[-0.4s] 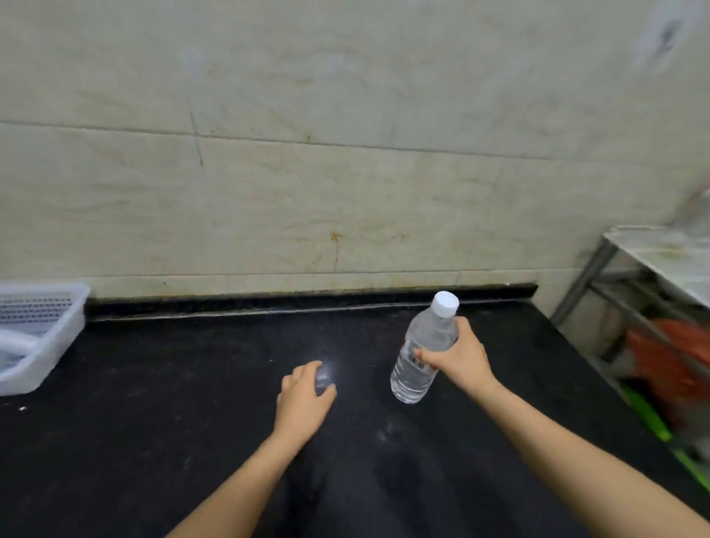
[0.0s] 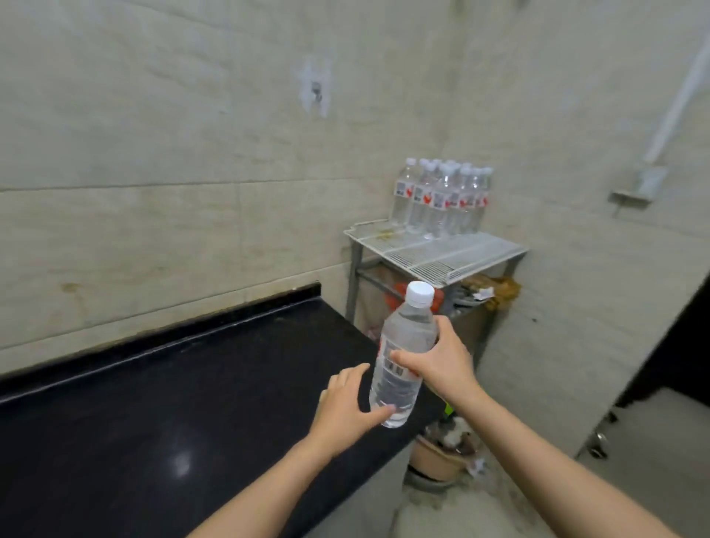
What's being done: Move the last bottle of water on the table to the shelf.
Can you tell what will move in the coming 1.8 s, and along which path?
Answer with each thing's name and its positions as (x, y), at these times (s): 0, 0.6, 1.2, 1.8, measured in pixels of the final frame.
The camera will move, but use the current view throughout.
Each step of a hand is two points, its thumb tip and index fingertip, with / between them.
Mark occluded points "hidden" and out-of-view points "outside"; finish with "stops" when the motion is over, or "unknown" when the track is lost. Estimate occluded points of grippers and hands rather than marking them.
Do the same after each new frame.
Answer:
clear water bottle with white cap: (403, 356) (572, 288) (539, 216) (502, 205)
left hand: (395, 403)/(370, 360) (557, 328)/(530, 295) (487, 275)/(473, 251) (483, 282)/(459, 266)
right hand: (388, 353)/(414, 325) (560, 279)/(582, 268) (532, 206)/(545, 203) (497, 195)/(507, 194)

